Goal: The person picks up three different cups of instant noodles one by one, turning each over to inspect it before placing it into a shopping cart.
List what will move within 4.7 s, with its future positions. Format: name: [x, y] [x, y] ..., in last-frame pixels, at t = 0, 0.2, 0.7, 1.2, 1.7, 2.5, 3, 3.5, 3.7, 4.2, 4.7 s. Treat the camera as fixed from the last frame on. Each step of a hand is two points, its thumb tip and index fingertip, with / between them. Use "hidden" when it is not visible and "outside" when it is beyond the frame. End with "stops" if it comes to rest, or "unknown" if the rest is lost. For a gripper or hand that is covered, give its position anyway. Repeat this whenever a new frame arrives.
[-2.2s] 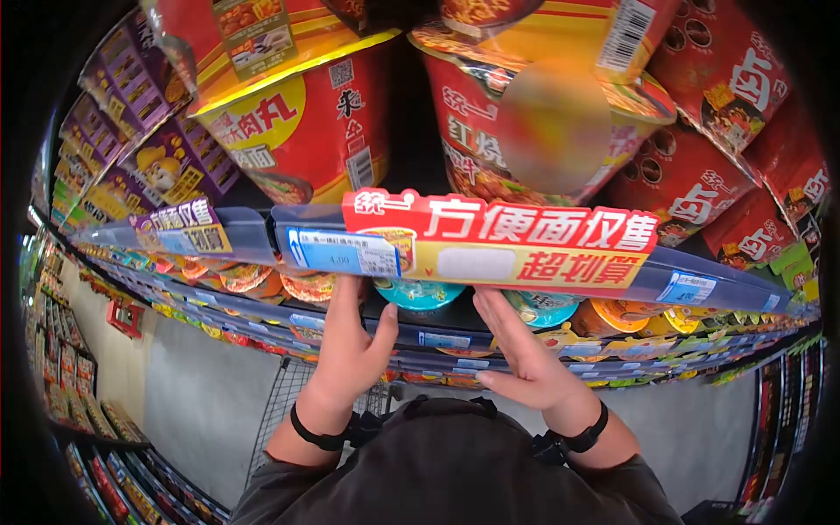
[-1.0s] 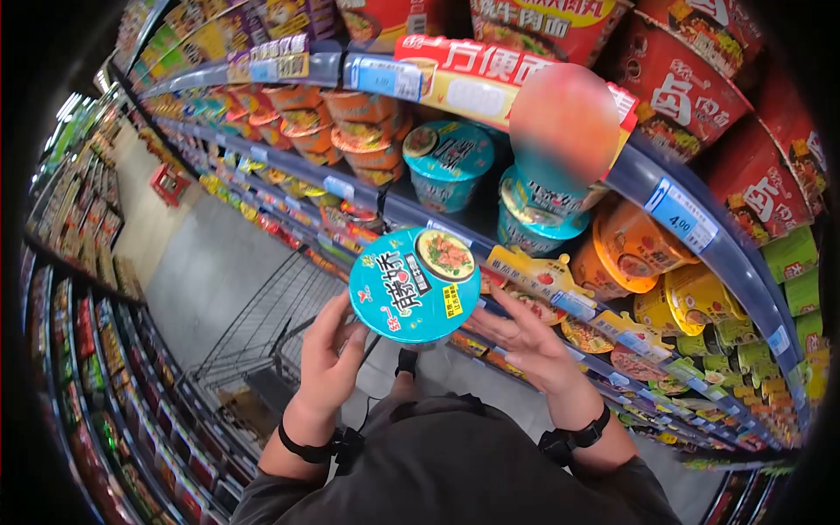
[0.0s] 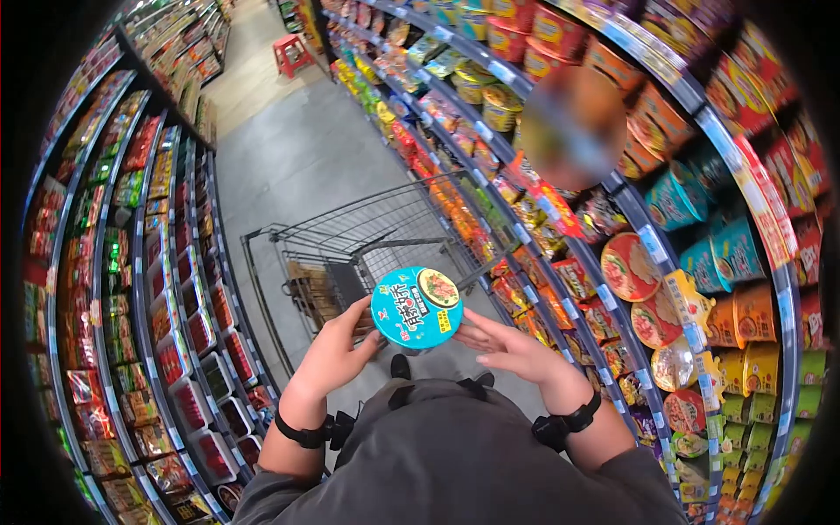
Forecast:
teal instant noodle cup: [417, 310] [351, 304] [340, 297] [388, 298] [399, 309] stops
left hand: [379, 335]/[379, 298] [316, 329]/[317, 300] [313, 299]/[319, 297] [366, 291]/[375, 304] [385, 312]/[390, 318] [351, 282]/[352, 281] [325, 294]/[331, 288] [405, 285]/[412, 277] [464, 295]/[471, 286] [601, 313]/[606, 301] [665, 290]/[679, 276]
right hand: [480, 362]/[462, 307] [410, 346]/[393, 299] [370, 303]/[368, 288] [400, 290]/[396, 290] [408, 303]/[410, 303] [417, 272]/[415, 276] [494, 329]/[488, 324] [553, 375]/[548, 367] [590, 405]/[586, 396] [657, 449]/[656, 436] [701, 395]/[705, 372]

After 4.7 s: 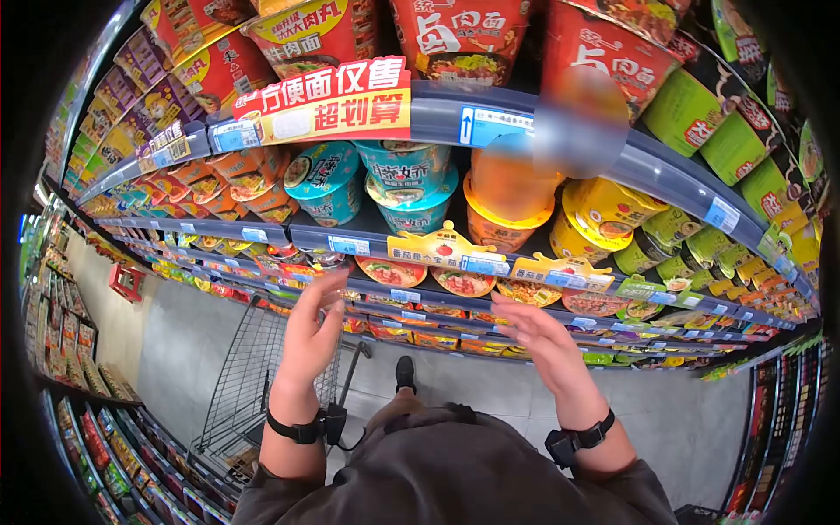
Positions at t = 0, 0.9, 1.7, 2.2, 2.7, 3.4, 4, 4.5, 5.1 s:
teal instant noodle cup: [404, 167] [396, 190] [398, 300] [390, 401] [260, 475] [227, 501] [253, 456] [294, 433] [297, 433]
left hand: [341, 306]/[344, 277] [356, 189]/[364, 164] [358, 367]/[338, 308] [352, 447]/[339, 405] [257, 507]/[237, 480] [234, 523]/[222, 505] [253, 472]/[249, 461] [293, 445]/[301, 447] [295, 447]/[300, 450]
right hand: [521, 335]/[503, 306] [440, 236]/[427, 182] [512, 366]/[473, 290] [479, 427]/[439, 379] [313, 486]/[288, 456] [237, 505]/[237, 485] [255, 450]/[260, 440] [286, 422]/[290, 421] [295, 420]/[298, 421]

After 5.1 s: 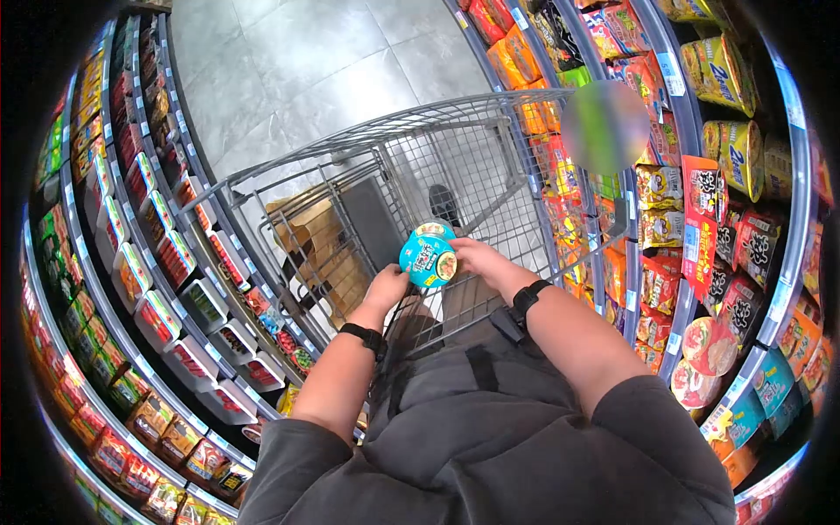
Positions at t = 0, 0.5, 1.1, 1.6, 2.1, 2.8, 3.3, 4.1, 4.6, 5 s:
orange tomato beef noodle cup: [731, 467] [731, 467] [731, 467] [731, 467] [731, 467] [731, 467] [731, 467] [724, 476] [698, 498] [657, 493]
left hand: [406, 273]/[398, 268] [361, 332]/[360, 306] [358, 384]/[362, 363] [446, 418]/[454, 397] [573, 455]/[585, 442] [640, 465]/[653, 456] [723, 479]/[737, 475] [726, 475]/[743, 469] [683, 509]/[706, 501] [632, 504]/[659, 497]
right hand: [454, 256]/[444, 247] [489, 274]/[479, 260] [546, 391]/[541, 373] [569, 432]/[566, 418] [578, 471]/[580, 460] [613, 481]/[618, 470] [681, 500]/[695, 492] [697, 499]/[713, 493] [665, 514]/[683, 507] [642, 505]/[656, 490]

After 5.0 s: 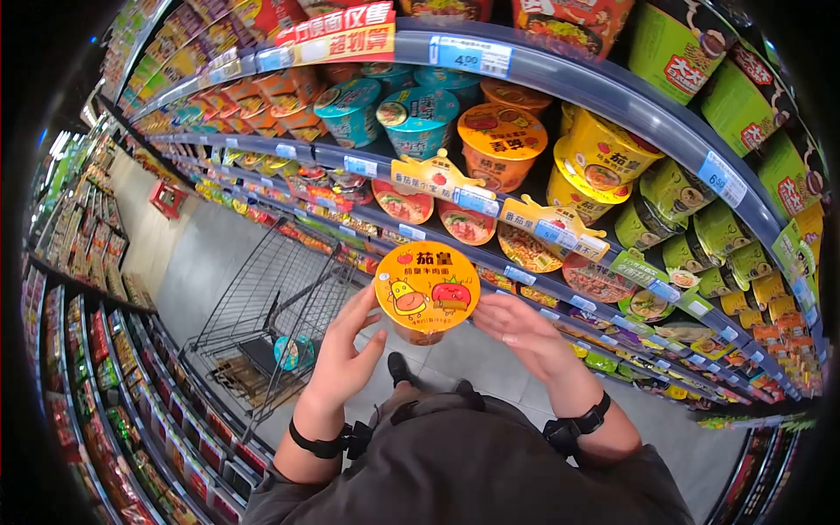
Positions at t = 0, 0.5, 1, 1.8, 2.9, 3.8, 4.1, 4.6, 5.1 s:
orange tomato beef noodle cup: [427, 290] [309, 349] [214, 388] [231, 377] [267, 352] stops
left hand: [380, 336]/[379, 284] [290, 383]/[277, 343] [212, 414]/[200, 389] [223, 395]/[224, 384] [261, 364]/[262, 365] [237, 399]/[239, 390] [245, 389]/[247, 378] [287, 366]/[292, 352] [419, 369]/[430, 351]
right hand: [505, 337]/[483, 295] [369, 368]/[352, 348] [235, 392]/[234, 383] [234, 365]/[239, 363] [263, 339]/[271, 339] [307, 343]/[306, 342] [325, 360]/[322, 356] [425, 398]/[419, 387] [578, 437]/[572, 424]

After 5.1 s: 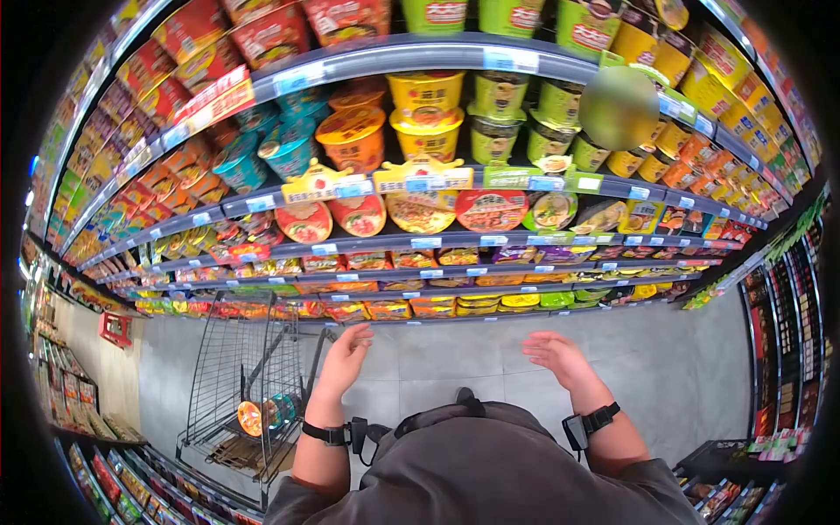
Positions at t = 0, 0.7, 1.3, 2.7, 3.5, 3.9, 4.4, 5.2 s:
yellow tomato egg noodle cup: [425, 96] [425, 96] [421, 113] [435, 297] [231, 418] [191, 456] [188, 408] [260, 377]
left hand: [365, 344]/[368, 325] [370, 236]/[376, 216] [378, 117]/[378, 90] [382, 339]/[380, 297] [226, 458]/[204, 429] [200, 491]/[178, 469] [192, 438]/[182, 424] [251, 380]/[257, 383]
right hand: [543, 342]/[532, 335] [533, 264]/[525, 256] [466, 133]/[455, 100] [521, 320]/[516, 325] [277, 407]/[266, 402] [204, 443]/[196, 429] [194, 393]/[194, 385] [259, 366]/[264, 368]

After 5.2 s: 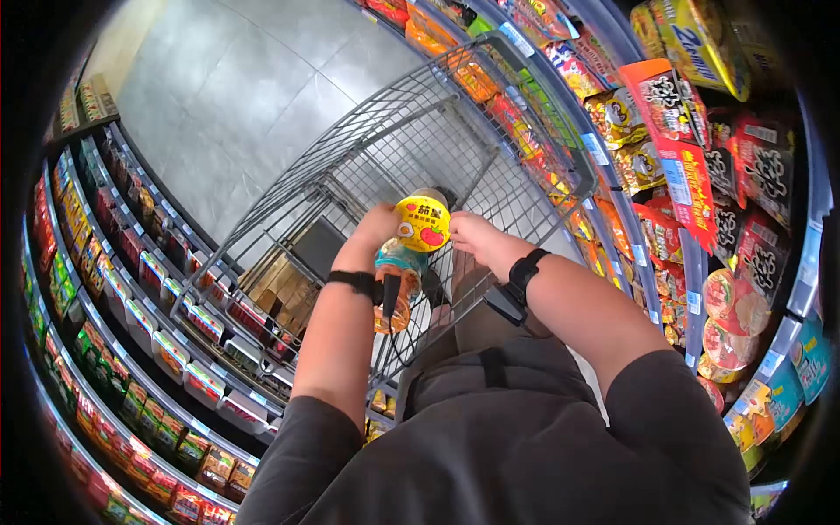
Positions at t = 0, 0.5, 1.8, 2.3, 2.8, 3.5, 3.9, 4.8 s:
yellow tomato egg noodle cup: [421, 223] [433, 225] [439, 228] [439, 228] [439, 228] [439, 228] [439, 228] hidden
left hand: [397, 212]/[395, 209] [418, 223]/[410, 226] [324, 451]/[316, 434] [378, 467]/[375, 453] [542, 478]/[561, 465] [647, 468]/[660, 459] [674, 469]/[688, 462] [738, 444]/[760, 428]
right hand: [446, 226]/[441, 218] [450, 223]/[449, 222] [550, 379]/[541, 367] [576, 427]/[577, 417] [606, 452]/[608, 450] [633, 465]/[635, 463] [654, 458]/[657, 456] [718, 459]/[732, 458]

